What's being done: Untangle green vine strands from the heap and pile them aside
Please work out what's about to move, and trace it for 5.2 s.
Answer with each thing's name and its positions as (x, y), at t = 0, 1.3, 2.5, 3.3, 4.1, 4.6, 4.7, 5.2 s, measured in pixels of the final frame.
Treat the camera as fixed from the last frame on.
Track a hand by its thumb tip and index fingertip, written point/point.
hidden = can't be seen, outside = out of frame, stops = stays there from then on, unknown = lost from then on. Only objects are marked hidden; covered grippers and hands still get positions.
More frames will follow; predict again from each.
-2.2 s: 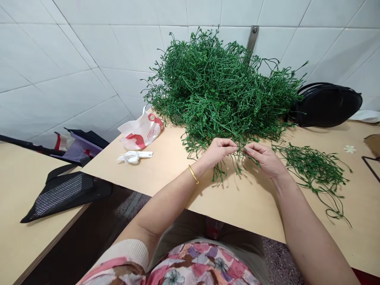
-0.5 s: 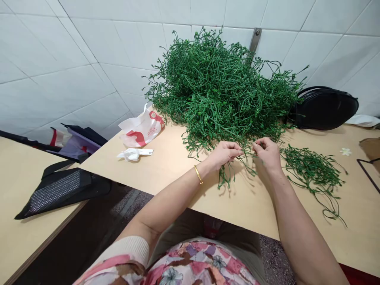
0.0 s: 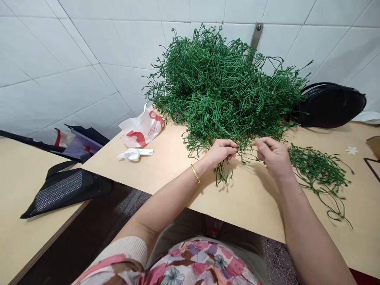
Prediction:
few loose green vine strands: hidden hidden (274, 146) (247, 152) (252, 145) (253, 145) (253, 148) (247, 154)
left hand: (238, 151)/(238, 149) (240, 152)/(236, 155) (237, 148)/(231, 151) (238, 142)/(235, 146) (238, 138)/(235, 141) (240, 138)/(236, 142) (238, 138)/(235, 142) (239, 142)/(236, 146)
right hand: (256, 140)/(254, 146) (240, 153)/(239, 158) (262, 140)/(258, 141) (239, 150)/(238, 156) (241, 139)/(242, 149) (241, 139)/(242, 149) (242, 141)/(243, 150) (233, 152)/(230, 155)

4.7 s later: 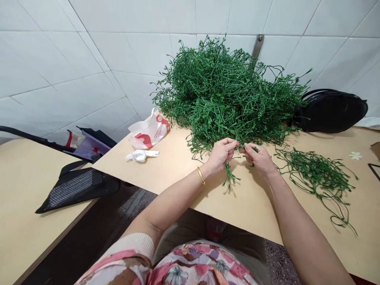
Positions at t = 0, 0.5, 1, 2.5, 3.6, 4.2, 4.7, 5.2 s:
small tangled bunch of green vine strands: (230, 170) (227, 170) (230, 173) (226, 171) (221, 173) (224, 178) (225, 174) (231, 178)
few loose green vine strands: (255, 150) (249, 156) (243, 160) (296, 154) hidden hidden hidden hidden
left hand: (240, 140)/(238, 144) (241, 144)/(238, 148) (237, 148)/(234, 150) (246, 148)/(238, 153) (243, 157)/(235, 157) (240, 159)/(230, 158) (251, 150)/(237, 157) (247, 145)/(235, 155)
right hand: (244, 143)/(245, 152) (235, 154)/(233, 157) (239, 158)/(236, 160) (283, 146)/(278, 146) (241, 155)/(241, 159) (243, 156)/(248, 161) (243, 159)/(245, 168) (246, 155)/(250, 166)

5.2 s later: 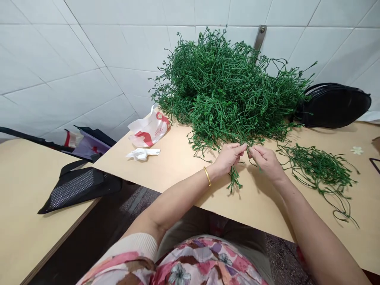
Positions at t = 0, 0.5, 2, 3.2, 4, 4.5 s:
small tangled bunch of green vine strands: (235, 176) (223, 161) (227, 180) (240, 162) (236, 167) (232, 169)
left hand: (250, 143)/(238, 153) (240, 134)/(231, 145) (245, 148)/(233, 160) (241, 153)/(238, 152) (240, 160)/(237, 158) (242, 159)/(238, 162)
right hand: (250, 153)/(253, 163) (270, 168)/(268, 179) (266, 177)/(265, 183) (242, 153)/(241, 154) (241, 158)/(237, 154) (244, 152)/(245, 158)

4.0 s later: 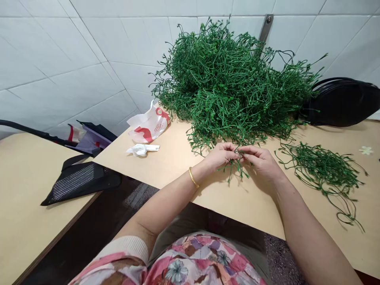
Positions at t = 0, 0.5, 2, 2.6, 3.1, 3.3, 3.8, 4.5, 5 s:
small tangled bunch of green vine strands: (236, 165) (232, 167) (232, 162) (238, 164) (247, 162) (241, 161) (237, 160) stops
right hand: (242, 156)/(237, 151) (245, 150)/(245, 156) (294, 140)/(287, 142) (289, 149)/(286, 154) (244, 153)/(247, 160) (243, 154)/(241, 153) (240, 155)/(238, 153) (244, 153)/(238, 150) (240, 155)/(239, 154)

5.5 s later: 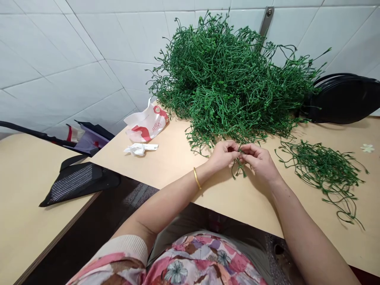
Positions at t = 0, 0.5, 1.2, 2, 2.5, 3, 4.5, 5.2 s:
small tangled bunch of green vine strands: (239, 162) (238, 164) (233, 166) (226, 154) (238, 161) (238, 164) (243, 164) (234, 167)
left hand: (240, 156)/(236, 155) (241, 156)/(237, 153) (247, 149)/(243, 151) (228, 141)/(227, 143) (244, 144)/(239, 150) (241, 146)/(235, 156) (245, 152)/(240, 153) (237, 161)/(237, 156)
right hand: (240, 155)/(238, 151) (241, 153)/(241, 156) (239, 153)/(236, 156) (235, 162)/(231, 166) (240, 151)/(239, 149) (240, 158)/(241, 156) (241, 153)/(244, 152) (241, 158)/(240, 158)

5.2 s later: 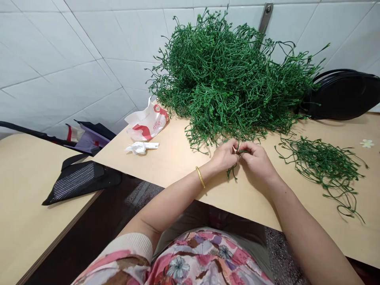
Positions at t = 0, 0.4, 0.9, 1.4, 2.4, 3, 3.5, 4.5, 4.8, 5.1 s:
small tangled bunch of green vine strands: (235, 163) (237, 158) (234, 160) (226, 167) (230, 166) (235, 158) (234, 152) (243, 148) (241, 151) (245, 157)
left hand: (237, 158)/(237, 152) (237, 154)/(237, 154) (236, 152)/(234, 153) (243, 143)/(240, 152) (241, 142)/(234, 148) (235, 141)/(233, 141) (236, 141)/(235, 138) (241, 151)/(237, 157) (243, 152)/(245, 156) (244, 152)/(248, 153)
right hand: (241, 154)/(240, 154) (238, 148)/(237, 146) (242, 147)/(242, 143) (238, 152)/(234, 154) (239, 148)/(245, 159) (310, 135)/(313, 132) (233, 151)/(238, 143) (266, 143)/(258, 133) (242, 150)/(232, 145) (244, 150)/(234, 150)

